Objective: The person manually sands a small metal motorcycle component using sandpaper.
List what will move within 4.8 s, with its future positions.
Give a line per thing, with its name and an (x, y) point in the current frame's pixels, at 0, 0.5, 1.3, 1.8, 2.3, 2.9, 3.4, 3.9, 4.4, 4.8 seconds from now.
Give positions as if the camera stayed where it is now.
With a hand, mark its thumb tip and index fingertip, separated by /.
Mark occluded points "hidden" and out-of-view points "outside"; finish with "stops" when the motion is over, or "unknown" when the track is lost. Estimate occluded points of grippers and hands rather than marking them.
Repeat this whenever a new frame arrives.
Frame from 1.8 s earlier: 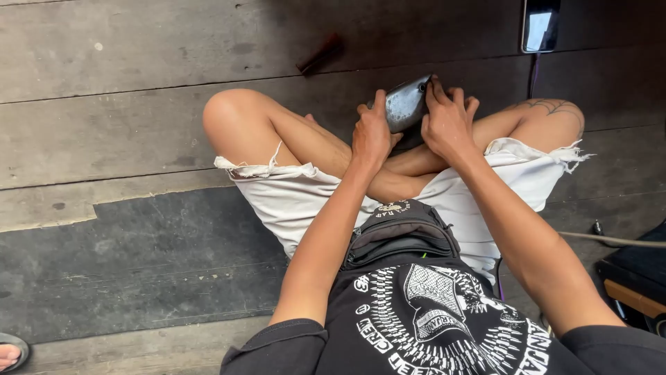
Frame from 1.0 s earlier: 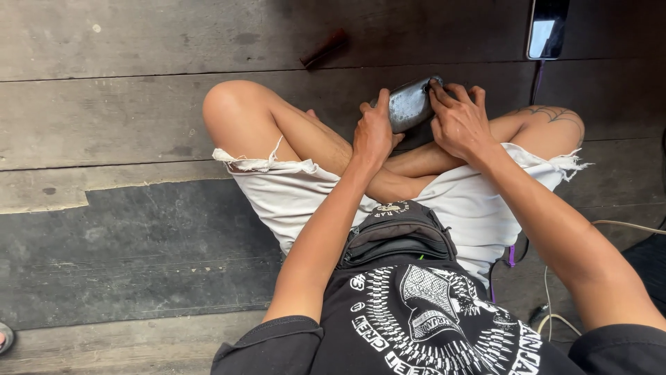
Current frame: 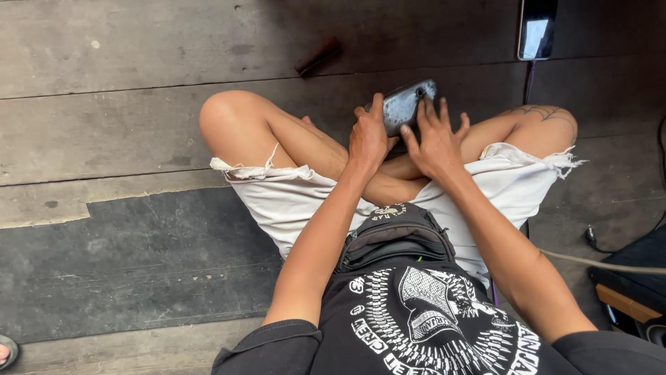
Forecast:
small piece of sandpaper: hidden hidden hidden hidden hidden hidden hidden (430, 87) (405, 113) (417, 102)
right hand: (403, 128)/(421, 105) (402, 117)/(428, 98) (395, 136)/(412, 114) (412, 111)/(425, 96) (408, 126)/(422, 104) (405, 130)/(414, 107) (417, 145)/(409, 107) (431, 129)/(428, 91) (414, 153)/(402, 116) (418, 148)/(410, 107)

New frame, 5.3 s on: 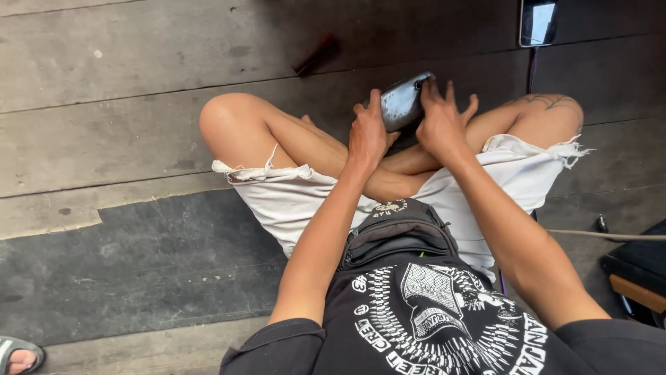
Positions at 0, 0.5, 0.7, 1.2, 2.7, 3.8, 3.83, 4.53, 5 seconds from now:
small piece of sandpaper: (428, 83) (417, 95) (413, 100) (402, 111) hidden (396, 112) (396, 112) (402, 107) (421, 90)
right hand: (434, 123)/(427, 84) (419, 143)/(410, 103) (429, 124)/(428, 85) (411, 155)/(401, 113) (413, 147)/(408, 100) (405, 161)/(395, 114) (408, 158)/(399, 111) (411, 150)/(404, 107) (423, 131)/(419, 92)

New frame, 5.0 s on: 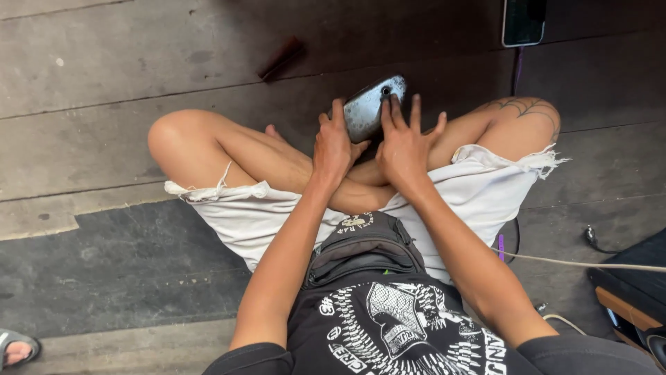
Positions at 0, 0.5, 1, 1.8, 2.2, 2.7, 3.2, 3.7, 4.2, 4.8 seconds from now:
small piece of sandpaper: (388, 99) (365, 119) (385, 104) (363, 118) (370, 108) hidden hidden hidden hidden hidden
right hand: (391, 143)/(386, 101) (375, 160)/(365, 120) (387, 149)/(383, 108) (368, 163)/(360, 122) (375, 152)/(367, 110) (376, 165)/(367, 123) (379, 159)/(380, 114) (367, 159)/(375, 117) (381, 141)/(390, 98) (385, 138)/(391, 97)

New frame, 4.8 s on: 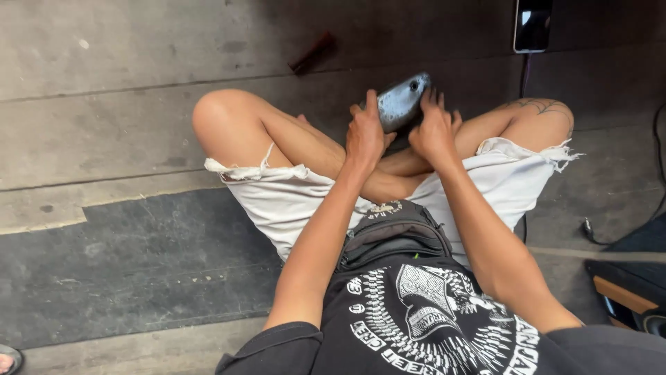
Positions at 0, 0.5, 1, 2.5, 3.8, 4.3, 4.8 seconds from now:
gray metal motorcycle cover: (401, 102) (401, 104) (401, 99) (403, 100) (386, 98) (384, 100) (382, 105)
left hand: (392, 137)/(368, 91) (396, 131)/(364, 96) (391, 137)/(368, 90) (388, 135)/(371, 92) (373, 135)/(356, 90) (377, 137)/(358, 88) (371, 139)/(350, 92)
right hand: (421, 131)/(427, 92) (423, 134)/(424, 100) (417, 144)/(413, 99) (414, 133)/(400, 93) (408, 124)/(389, 89) (413, 118)/(390, 86) (409, 122)/(397, 85)

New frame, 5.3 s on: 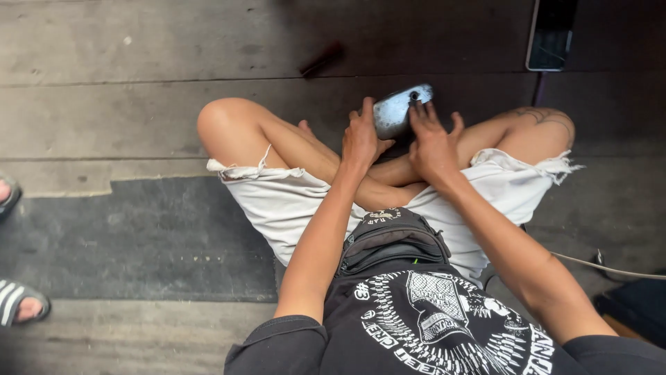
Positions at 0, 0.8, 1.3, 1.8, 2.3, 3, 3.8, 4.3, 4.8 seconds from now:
small piece of sandpaper: hidden (401, 110) (398, 111) (398, 111) (399, 111) (402, 110) (405, 110) (405, 109) (412, 99)
right hand: (418, 146)/(411, 108) (398, 127)/(393, 114) (419, 123)/(437, 142) (393, 138)/(407, 120) (382, 147)/(397, 115) (387, 134)/(394, 113) (400, 138)/(398, 115) (397, 137)/(398, 111) (397, 127)/(405, 105)

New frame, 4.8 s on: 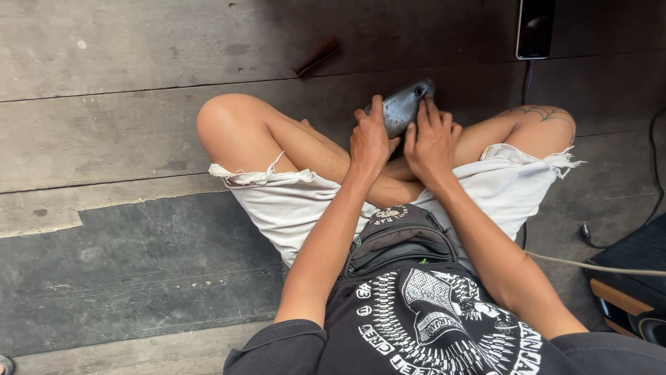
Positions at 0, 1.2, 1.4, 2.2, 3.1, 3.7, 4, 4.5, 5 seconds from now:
small piece of sandpaper: (425, 98) (421, 94) (424, 80) (419, 94) (417, 87) (417, 86) (416, 84) (415, 88) hidden
right hand: (411, 126)/(419, 103) (405, 118)/(416, 103) (401, 104)/(419, 86) (396, 128)/(414, 102) (393, 117)/(414, 94) (394, 117)/(412, 93) (392, 112)/(411, 91) (393, 117)/(412, 96) (394, 106)/(414, 85)

